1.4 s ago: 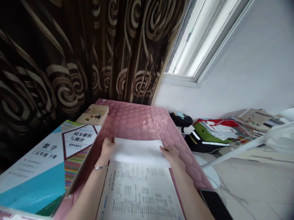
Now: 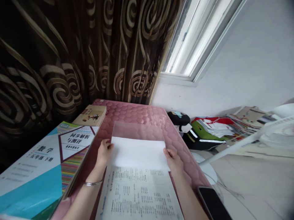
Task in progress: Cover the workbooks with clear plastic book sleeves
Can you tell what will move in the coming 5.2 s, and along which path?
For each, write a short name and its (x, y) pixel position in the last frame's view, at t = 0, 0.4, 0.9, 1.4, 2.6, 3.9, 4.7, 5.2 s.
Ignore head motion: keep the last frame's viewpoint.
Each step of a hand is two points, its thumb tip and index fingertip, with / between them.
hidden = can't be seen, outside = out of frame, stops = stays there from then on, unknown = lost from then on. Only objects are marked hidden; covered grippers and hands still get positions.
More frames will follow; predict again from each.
left hand: (112, 144)/(110, 141) (112, 146)/(112, 147) (113, 146)/(112, 149) stops

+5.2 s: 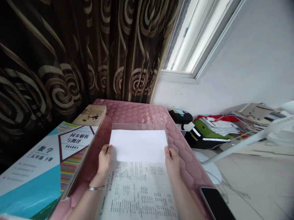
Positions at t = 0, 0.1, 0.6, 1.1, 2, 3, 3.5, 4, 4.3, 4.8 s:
workbook with tan striped cover: (139, 170) (139, 170) (139, 169) (139, 168) (140, 167) (139, 165) (139, 165) (139, 164) (138, 162) (138, 164)
right hand: (165, 147)/(164, 153) (165, 147)/(164, 153) (165, 148)/(164, 153) (166, 148)/(165, 155) (166, 149)/(166, 155) (167, 148)/(165, 152) (167, 148)/(167, 155) (165, 143)/(164, 150) (161, 139)/(159, 143) (159, 142)/(159, 142)

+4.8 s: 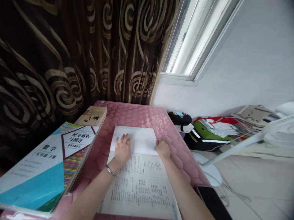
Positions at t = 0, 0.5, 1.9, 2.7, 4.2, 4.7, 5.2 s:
workbook with tan striped cover: (137, 164) (137, 163) (135, 159) (134, 160) (134, 174) stops
clear plastic book sleeve: (135, 136) (135, 135) (135, 135) (134, 136) (136, 146) stops
left hand: (127, 143)/(130, 138) (135, 148)/(133, 139) (130, 134)/(128, 127) (122, 139)/(120, 133) unknown
right hand: (157, 142)/(158, 142) (148, 139)/(150, 134) (135, 138)/(137, 134) (142, 132)/(147, 128) (135, 149)/(137, 142) (131, 144)/(133, 138) (145, 142)/(148, 137)

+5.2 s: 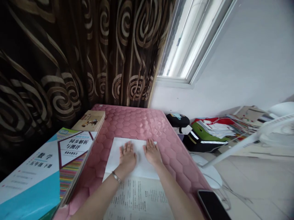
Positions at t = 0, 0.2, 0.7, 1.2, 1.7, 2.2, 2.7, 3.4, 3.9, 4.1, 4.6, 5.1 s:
left hand: (134, 153)/(132, 145) (140, 149)/(140, 141) (120, 146)/(120, 138) (120, 146)/(120, 138) (140, 148)/(140, 140) (129, 147)/(130, 139) (117, 147)/(117, 139) (115, 163)/(113, 156) stops
right hand: (145, 146)/(148, 141) (144, 147)/(147, 141) (140, 145)/(144, 140) (144, 146)/(149, 141) (148, 147)/(154, 142) (133, 147)/(134, 141) (149, 147)/(153, 142) (113, 152)/(119, 141) (114, 137)/(119, 136) (114, 137)/(120, 136) (112, 148)/(119, 141) (115, 139)/(119, 139)

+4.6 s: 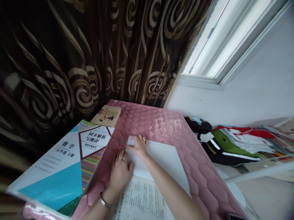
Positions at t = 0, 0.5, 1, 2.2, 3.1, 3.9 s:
left hand: (129, 161)/(127, 152) (129, 161)/(126, 153) (129, 161)/(126, 152) (135, 164)/(137, 156) (181, 179)/(175, 163) (182, 179)/(176, 165)
right hand: (126, 144)/(133, 138) (129, 136)/(133, 136) (127, 143)/(132, 140) (173, 166)/(167, 160) (174, 145)/(177, 146) (173, 153)/(179, 152)

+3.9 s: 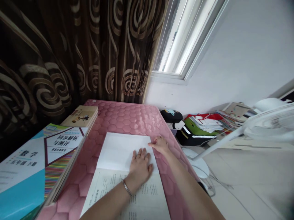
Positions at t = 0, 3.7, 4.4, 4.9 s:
workbook with tan striped cover: (127, 175) (122, 160) (125, 160) (125, 159)
clear plastic book sleeve: (128, 145) (126, 157) stops
left hand: (153, 164)/(150, 153) (142, 209)/(143, 198) (101, 176)/(103, 168) (106, 176)/(111, 164)

